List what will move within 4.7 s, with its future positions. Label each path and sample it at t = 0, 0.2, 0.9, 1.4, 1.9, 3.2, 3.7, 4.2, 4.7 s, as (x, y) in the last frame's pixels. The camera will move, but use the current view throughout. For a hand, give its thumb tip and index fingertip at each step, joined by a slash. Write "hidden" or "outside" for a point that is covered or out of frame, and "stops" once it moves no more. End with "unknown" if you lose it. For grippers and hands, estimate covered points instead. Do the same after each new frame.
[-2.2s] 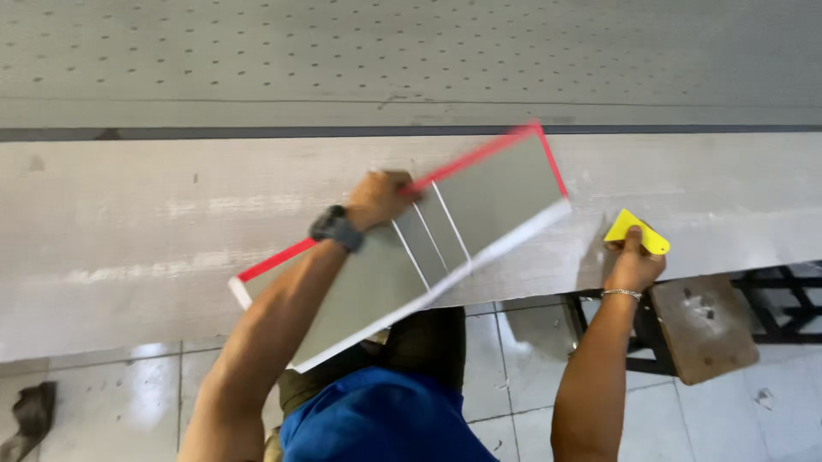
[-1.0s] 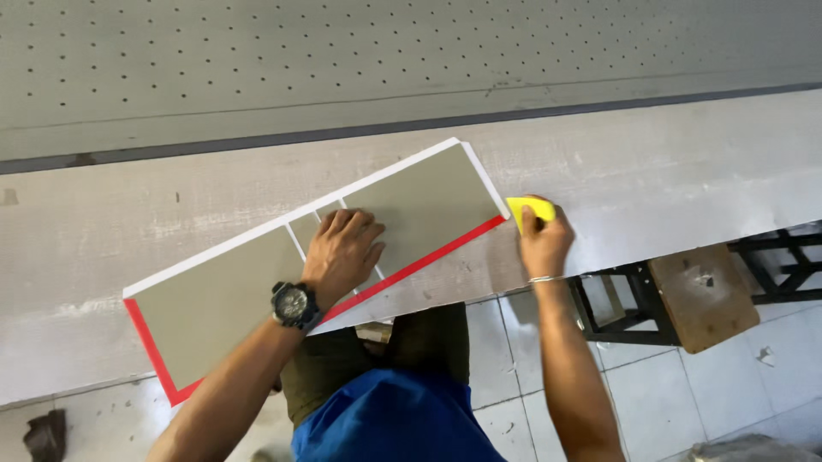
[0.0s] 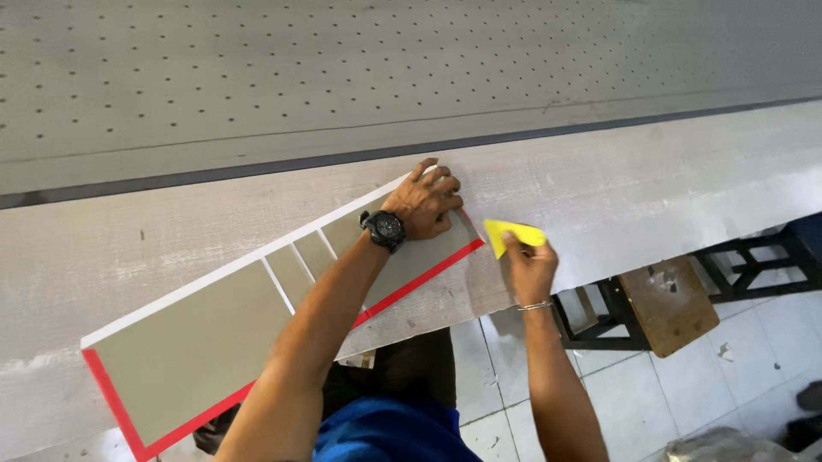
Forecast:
yellow plastic scraper: (510, 235) (495, 224) (463, 193) (519, 275) (458, 197) (489, 216) (417, 239) (427, 226) (515, 200)
red cover with grey cardboard lining: (295, 295) (296, 294) (295, 296) (277, 311) (275, 312) (294, 295) (291, 301) (370, 276) (367, 277)
left hand: (446, 216)/(455, 205) (448, 208)/(456, 207) (434, 183)/(442, 180) (438, 223)/(444, 226) (393, 272)/(346, 225) (391, 286)/(381, 238) (369, 285)/(355, 237) (410, 266)/(383, 224) (373, 273)/(372, 238)
right hand: (505, 235)/(514, 232) (489, 227)/(500, 232) (452, 194)/(449, 186) (511, 278)/(508, 271) (451, 201)/(457, 193) (488, 221)/(482, 213) (416, 243)/(409, 234) (433, 228)/(422, 223) (516, 203)/(514, 196)

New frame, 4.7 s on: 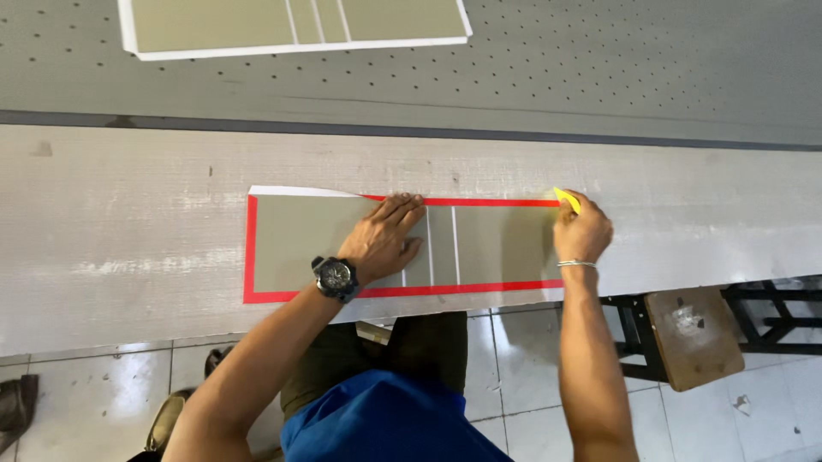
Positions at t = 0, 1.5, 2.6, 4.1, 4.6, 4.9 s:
yellow plastic scraper: (566, 199) (477, 203) (347, 210) (286, 246) (615, 100) (639, 101)
red cover with grey cardboard lining: (414, 246) (450, 246) (450, 248) (452, 250) (456, 237) (464, 222)
red cover with grey cardboard lining: (304, 22) (304, 22) (304, 22) (304, 22) (692, 39) (715, 40)
left hand: (420, 244)/(425, 210) (403, 250)/(398, 213) (312, 231)/(323, 199) (290, 254)/(260, 192) (354, 240)/(328, 193) (359, 237)/(328, 193)
right hand: (566, 202)/(566, 195) (480, 217)/(473, 198) (362, 213)/(339, 203) (298, 248)/(280, 241) (612, 112)/(614, 87) (641, 109)/(641, 100)

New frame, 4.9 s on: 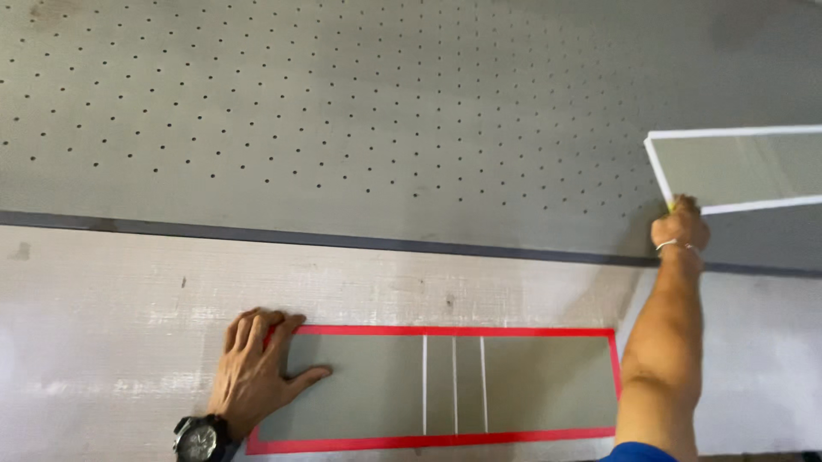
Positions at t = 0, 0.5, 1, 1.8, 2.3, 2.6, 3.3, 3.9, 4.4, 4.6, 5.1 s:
yellow plastic scraper: (673, 207) (713, 324) (567, 412) (425, 425) (495, 285) (543, 236) (624, 341) (555, 432) (561, 353) (534, 315) (551, 396)
red cover with grey cardboard lining: (441, 386) (385, 326) (279, 63) (474, 303) (552, 413) (585, 214) outside stops
red cover with grey cardboard lining: (764, 167) (781, 248) (663, 390) (440, 421) (406, 412) (358, 424) (325, 395) (307, 404) (300, 428) (301, 427) (302, 419)
left hand: (329, 368)/(300, 317) (236, 311)/(186, 304) (143, 174)/(165, 180) (518, 215)/(520, 215) (415, 421)/(412, 359) (357, 431)/(370, 384) (354, 374)/(357, 357) (487, 367)/(495, 334) (481, 397)/(491, 367) (479, 396)/(488, 365) (482, 376)/(529, 362)
right hand: (675, 217)/(675, 205) (715, 341)/(709, 311) (571, 412)/(551, 382) (437, 426)/(427, 393) (498, 290)/(497, 255) (546, 253)/(548, 215) (642, 325)/(657, 295) (560, 417)/(561, 415) (567, 341)/(574, 341) (534, 300)/(537, 294) (535, 403)/(541, 382)

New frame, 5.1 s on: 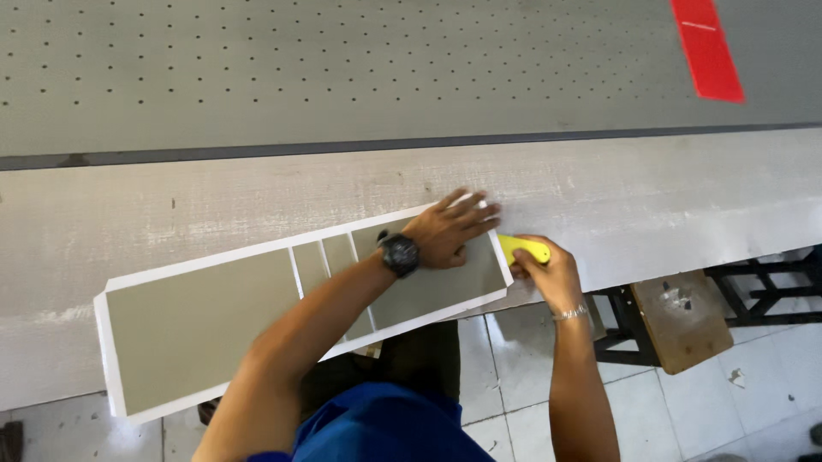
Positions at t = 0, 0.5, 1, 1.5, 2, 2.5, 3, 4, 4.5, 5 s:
yellow plastic scraper: (521, 249) (470, 273) (503, 221) (533, 304) (496, 177) (483, 219) (481, 200) (432, 206) (537, 191) (407, 211)
red cover with grey cardboard lining: (312, 298) (310, 305) (315, 304) (310, 300) (318, 299) (325, 278) (323, 279) (382, 260) stops
left hand: (462, 248)/(499, 222) (479, 238)/(490, 244) (478, 205)/(485, 202) (474, 213)/(470, 218) (427, 263)/(382, 211) (435, 255)/(406, 223) (411, 274)/(398, 224) (415, 260)/(391, 210) (395, 275)/(383, 225) (352, 256)/(330, 199)
right hand: (509, 257)/(512, 242) (469, 282)/(468, 265) (495, 220)/(488, 213) (521, 307)/(511, 299) (492, 180)/(496, 171) (491, 228)/(480, 217) (488, 211)/(477, 203) (432, 209)/(421, 205) (537, 194)/(537, 188) (408, 213)/(396, 204)

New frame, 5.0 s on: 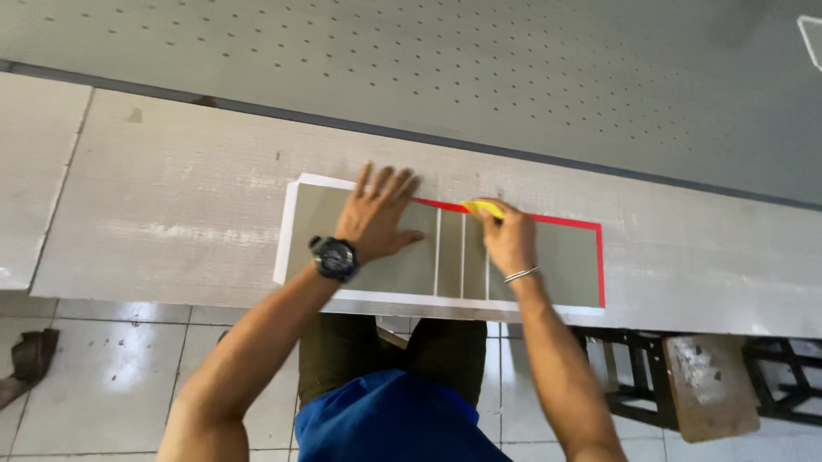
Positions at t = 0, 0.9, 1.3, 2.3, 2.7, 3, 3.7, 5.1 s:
yellow plastic scraper: (484, 208) (470, 206) (421, 186) (370, 233) (338, 189) (580, 223) (632, 325) (510, 294)
red cover with grey cardboard lining: (450, 253) (442, 253) (441, 257) (445, 258) (447, 258) (447, 260) (443, 260) (370, 252)
left hand: (423, 237)/(420, 179) (390, 246)/(387, 213) (347, 221)/(343, 188) (341, 245)/(309, 189) (337, 248)/(315, 190) (337, 228)/(314, 194) (496, 275)/(496, 216) (520, 237)/(559, 229)
right hand: (484, 211)/(475, 200) (472, 218)/(473, 203) (420, 191)/(416, 181) (378, 240)/(364, 229) (336, 194)/(339, 185) (576, 225)/(585, 226) (612, 320)/(616, 319) (508, 296)/(520, 288)

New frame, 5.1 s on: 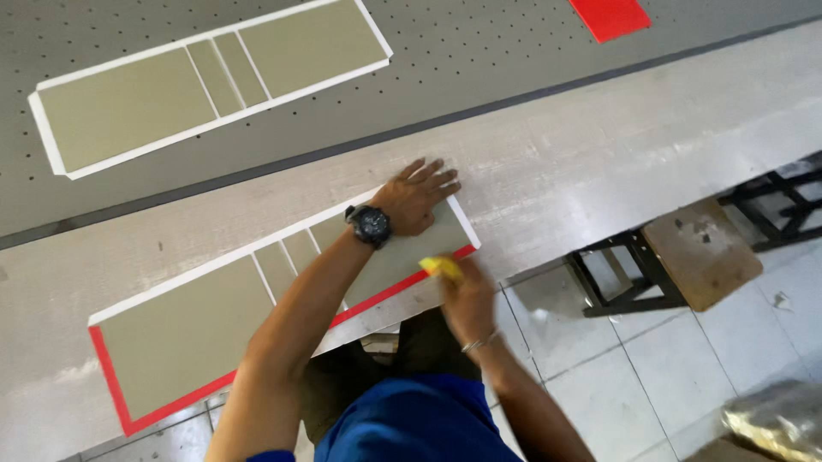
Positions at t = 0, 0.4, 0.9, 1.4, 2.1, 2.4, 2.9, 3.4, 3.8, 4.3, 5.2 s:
yellow plastic scraper: (441, 268) (504, 256) (489, 246) (418, 257) (473, 225) (506, 273) (461, 183) (446, 183) (428, 184) (495, 161) (572, 86)
red cover with grey cardboard lining: (290, 293) (286, 290) (283, 290) (286, 290) (285, 288) (282, 295) (278, 300) (279, 300) (276, 301) (274, 305) (276, 293)
grey cardboard cover with white flaps: (218, 78) (218, 78) (218, 78) (218, 78) (218, 78) (218, 78) (218, 78) (218, 78) (218, 78) (218, 78) outside
left hand: (430, 208)/(460, 185) (430, 212)/(458, 194) (438, 204)/(442, 205) (435, 198)/(439, 204) (428, 184)/(434, 185) (433, 199)/(441, 204) (387, 257)/(345, 211) (389, 256)/(355, 219) (385, 256)/(359, 231) (378, 265)/(361, 234) (376, 245)/(361, 219)
right hand: (440, 271)/(447, 259) (494, 255)/(503, 257) (479, 243)/(488, 243) (423, 269)/(412, 245) (464, 229)/(459, 222) (489, 278)/(486, 271) (458, 189)/(462, 184) (443, 189)/(448, 179) (431, 198)/(435, 193) (494, 167)/(490, 159) (570, 92)/(588, 76)

